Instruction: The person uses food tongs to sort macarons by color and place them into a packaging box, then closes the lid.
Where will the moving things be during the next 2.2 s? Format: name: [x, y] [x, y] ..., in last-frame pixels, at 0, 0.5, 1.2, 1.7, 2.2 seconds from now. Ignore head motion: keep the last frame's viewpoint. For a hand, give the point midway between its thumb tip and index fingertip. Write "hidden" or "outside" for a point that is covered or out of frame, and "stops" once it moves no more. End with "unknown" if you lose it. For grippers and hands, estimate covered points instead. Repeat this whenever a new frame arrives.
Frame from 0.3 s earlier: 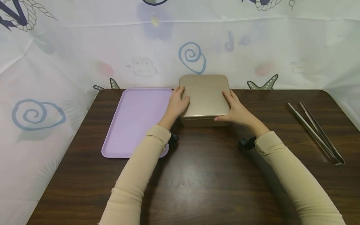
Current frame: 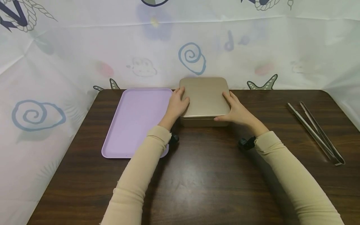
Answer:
right hand: [214, 104] [215, 102] [216, 95] [216, 96] unknown

